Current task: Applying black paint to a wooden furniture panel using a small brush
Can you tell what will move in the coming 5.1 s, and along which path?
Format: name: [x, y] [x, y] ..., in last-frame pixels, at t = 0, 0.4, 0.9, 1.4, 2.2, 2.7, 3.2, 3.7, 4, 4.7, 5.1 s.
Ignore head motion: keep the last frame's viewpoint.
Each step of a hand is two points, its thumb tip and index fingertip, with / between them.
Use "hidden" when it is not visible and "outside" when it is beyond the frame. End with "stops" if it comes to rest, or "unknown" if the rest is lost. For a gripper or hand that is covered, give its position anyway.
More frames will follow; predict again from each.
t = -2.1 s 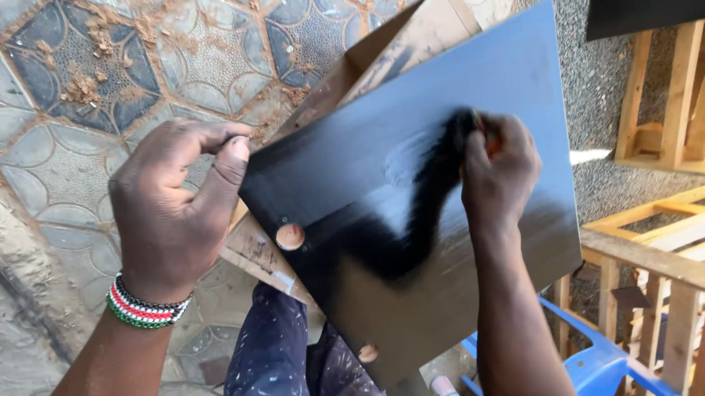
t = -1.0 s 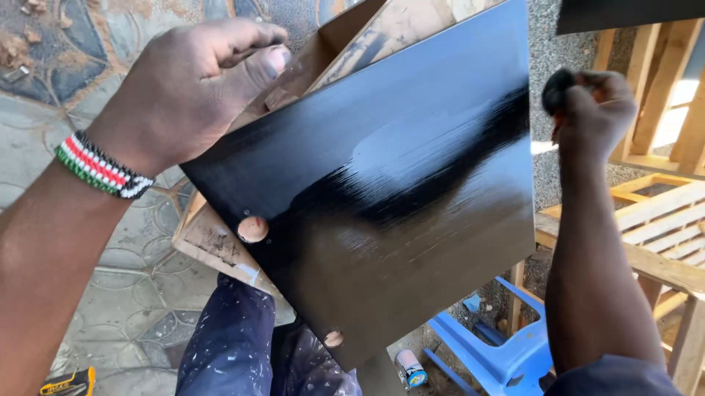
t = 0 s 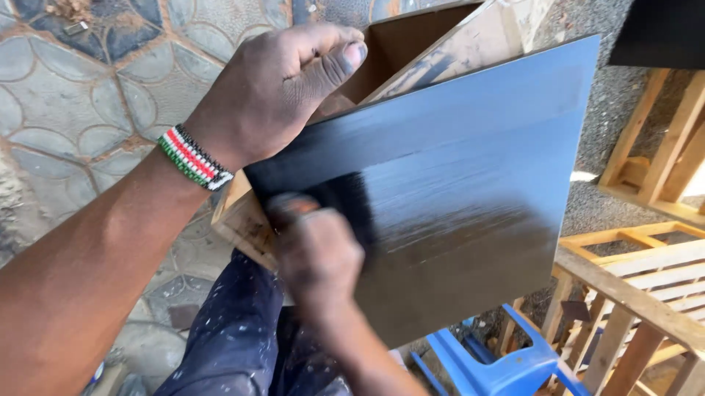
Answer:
orange cloth pad soaked in black paint: [291, 210] [507, 139] [598, 132] [513, 134] [521, 56] [205, 184] [469, 319] [393, 274] [377, 259] [376, 272] [372, 282]
left hand: [350, 60]/[356, 55] [317, 50]/[333, 36] [291, 54]/[317, 55] [266, 68]/[300, 31] [99, 58]/[186, 34] [53, 125]/[111, 74] outside [392, 325]/[386, 313] [390, 314]/[374, 295] [393, 303]/[379, 288] [400, 294]/[379, 285]
right hand: [306, 225]/[297, 202] [501, 144]/[506, 135] [596, 130]/[601, 127] [508, 129]/[510, 128] [521, 73]/[513, 53] [223, 186]/[229, 181] [481, 327]/[482, 315] [397, 278]/[395, 271] [385, 259]/[385, 254] [383, 274]/[382, 266] [378, 276]/[373, 273]

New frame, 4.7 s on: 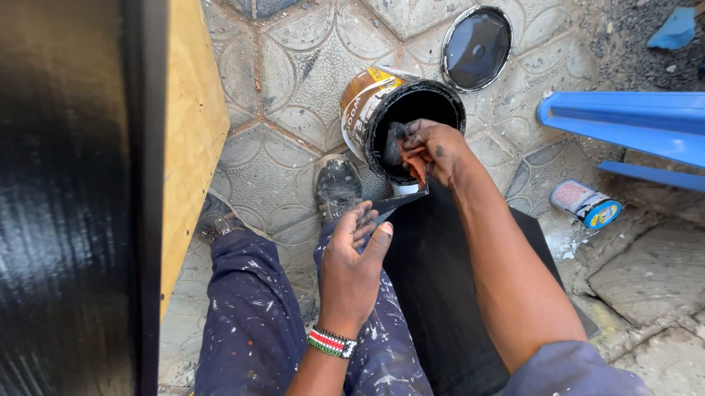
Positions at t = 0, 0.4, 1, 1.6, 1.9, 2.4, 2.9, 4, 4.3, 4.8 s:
orange cloth pad soaked in black paint: [401, 148] [404, 165] [415, 158] [489, 197] [427, 235] [202, 363] outside [151, 386] hidden outside
left hand: [388, 229]/[370, 203] [376, 221]/[360, 203] [362, 237]/[349, 211] [438, 381]/[453, 364] outside outside outside outside outside outside
right hand: [415, 146]/[408, 133] [408, 152]/[399, 151] [416, 136]/[421, 148] [496, 177]/[469, 181] [453, 225]/[426, 185] [239, 351]/[215, 357] outside [173, 386]/[156, 385] unknown

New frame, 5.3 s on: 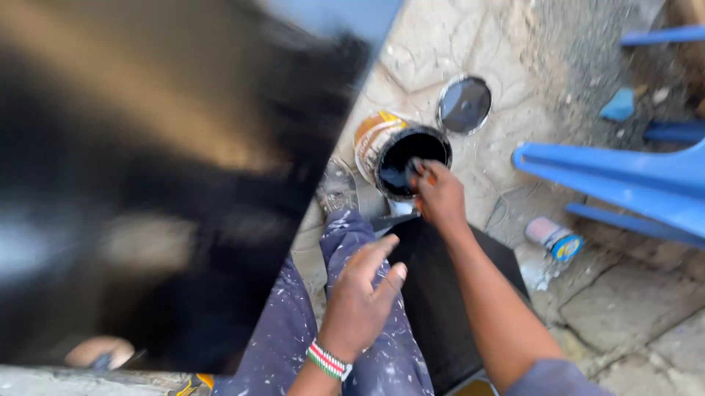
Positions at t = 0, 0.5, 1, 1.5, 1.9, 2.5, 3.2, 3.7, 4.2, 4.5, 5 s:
orange cloth pad soaked in black paint: [416, 174] [412, 157] [411, 173] [405, 193] [415, 198] [397, 201] outside [215, 289] [382, 71] [302, 163] [196, 282]
left hand: [400, 271]/[395, 241] [411, 236]/[392, 220] [408, 227]/[393, 213] [411, 221]/[398, 211] [402, 218]/[393, 210] outside/[165, 391] outside outside outside outside outside
right hand: [422, 179]/[417, 166] [416, 157]/[410, 156] [423, 166]/[414, 165] [412, 185]/[403, 185] [417, 187]/[419, 194] [416, 191]/[406, 164] outside [234, 283]/[216, 273] [395, 94]/[393, 97] [328, 155]/[310, 141] [220, 277]/[210, 284]

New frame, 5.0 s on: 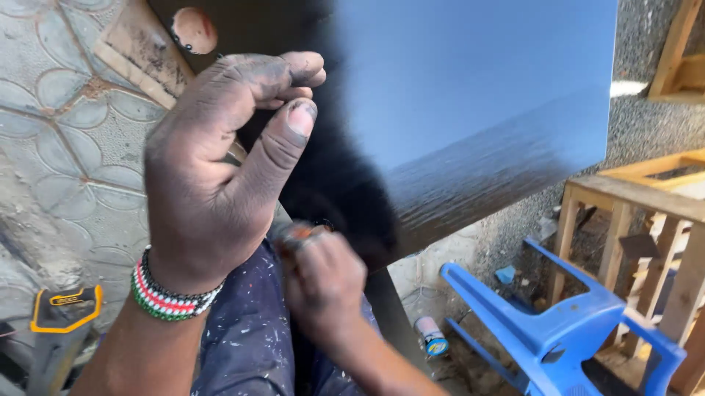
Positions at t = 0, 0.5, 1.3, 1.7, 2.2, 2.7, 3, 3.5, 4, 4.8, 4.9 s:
orange cloth pad soaked in black paint: [297, 235] [441, 128] [388, 229] [384, 227] [384, 235] [395, 237] [471, 260] [461, 161] [417, 175] [584, 86] [540, 104]
left hand: [306, 108]/[305, 78] [248, 127]/[242, 83] [408, 265]/[401, 239] [415, 250]/[393, 230] [409, 245]/[387, 230] [413, 251]/[395, 238] [429, 297]/[427, 291] [304, 210]/[323, 203] [301, 177]/[313, 151] [287, 116]/[297, 89] [296, 114]/[300, 85]
right hand: [316, 240]/[312, 241] [440, 132]/[432, 136] [395, 230]/[394, 224] [393, 224]/[391, 221] [392, 234]/[392, 231] [400, 232]/[402, 235] [463, 241]/[456, 239] [460, 166]/[463, 146] [431, 167]/[426, 156] [583, 89]/[584, 84] [536, 105]/[537, 99]

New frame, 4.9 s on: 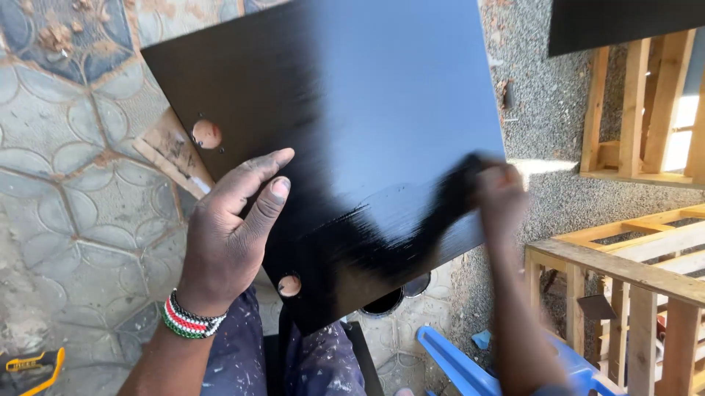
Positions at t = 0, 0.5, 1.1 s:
orange cloth pad soaked in black paint: [488, 171] [519, 141] [509, 136]
left hand: [283, 183]/[287, 157] [289, 184]/[287, 149] [297, 158]/[296, 123]
right hand: [485, 171]/[485, 166] [513, 143]/[511, 139] [497, 144]/[497, 139]

